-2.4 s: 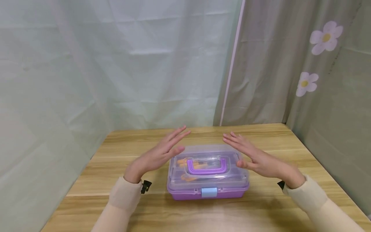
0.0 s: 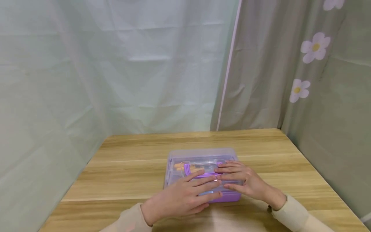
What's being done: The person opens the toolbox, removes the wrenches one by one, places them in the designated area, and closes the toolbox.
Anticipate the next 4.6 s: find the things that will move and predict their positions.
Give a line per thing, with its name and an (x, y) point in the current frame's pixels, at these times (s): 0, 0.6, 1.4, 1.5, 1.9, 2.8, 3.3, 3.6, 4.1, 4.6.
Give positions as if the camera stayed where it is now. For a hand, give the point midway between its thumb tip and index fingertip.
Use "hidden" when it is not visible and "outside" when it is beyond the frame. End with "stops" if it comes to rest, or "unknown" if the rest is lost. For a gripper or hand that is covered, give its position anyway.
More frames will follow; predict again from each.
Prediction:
left hand: (208, 201) (207, 210) (204, 207) (205, 208) (209, 209) (205, 208) (206, 208) (207, 208) (205, 207) (205, 212)

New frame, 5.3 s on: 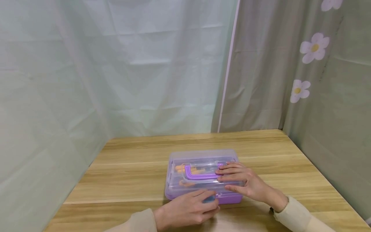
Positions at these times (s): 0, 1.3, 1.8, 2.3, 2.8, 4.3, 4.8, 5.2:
left hand: (208, 210) (208, 217) (209, 225) (209, 226) (205, 225) (209, 203) (196, 192) (185, 187)

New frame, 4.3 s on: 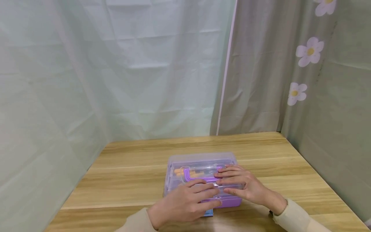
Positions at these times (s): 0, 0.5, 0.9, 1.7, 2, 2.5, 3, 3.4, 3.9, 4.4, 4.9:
left hand: (208, 206) (195, 195) (184, 190) (180, 191) (181, 190) (179, 187) (180, 181) (179, 185) (178, 186) (176, 183) (176, 178)
right hand: (214, 187) (213, 187) (214, 187) (215, 188) (215, 188) (217, 185) (217, 177) (217, 169) (217, 169) (222, 167) (226, 163)

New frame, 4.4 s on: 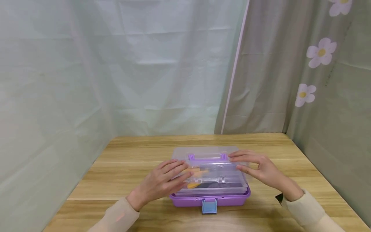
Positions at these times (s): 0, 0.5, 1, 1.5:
left hand: (182, 180) (183, 176) (183, 173) (183, 171)
right hand: (229, 166) (233, 162) (236, 160) (242, 151)

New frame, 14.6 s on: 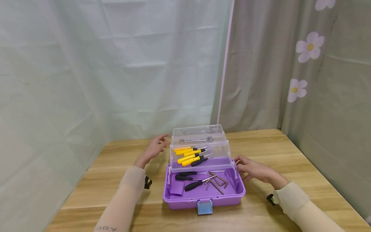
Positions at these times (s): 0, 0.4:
left hand: (161, 139) (161, 126)

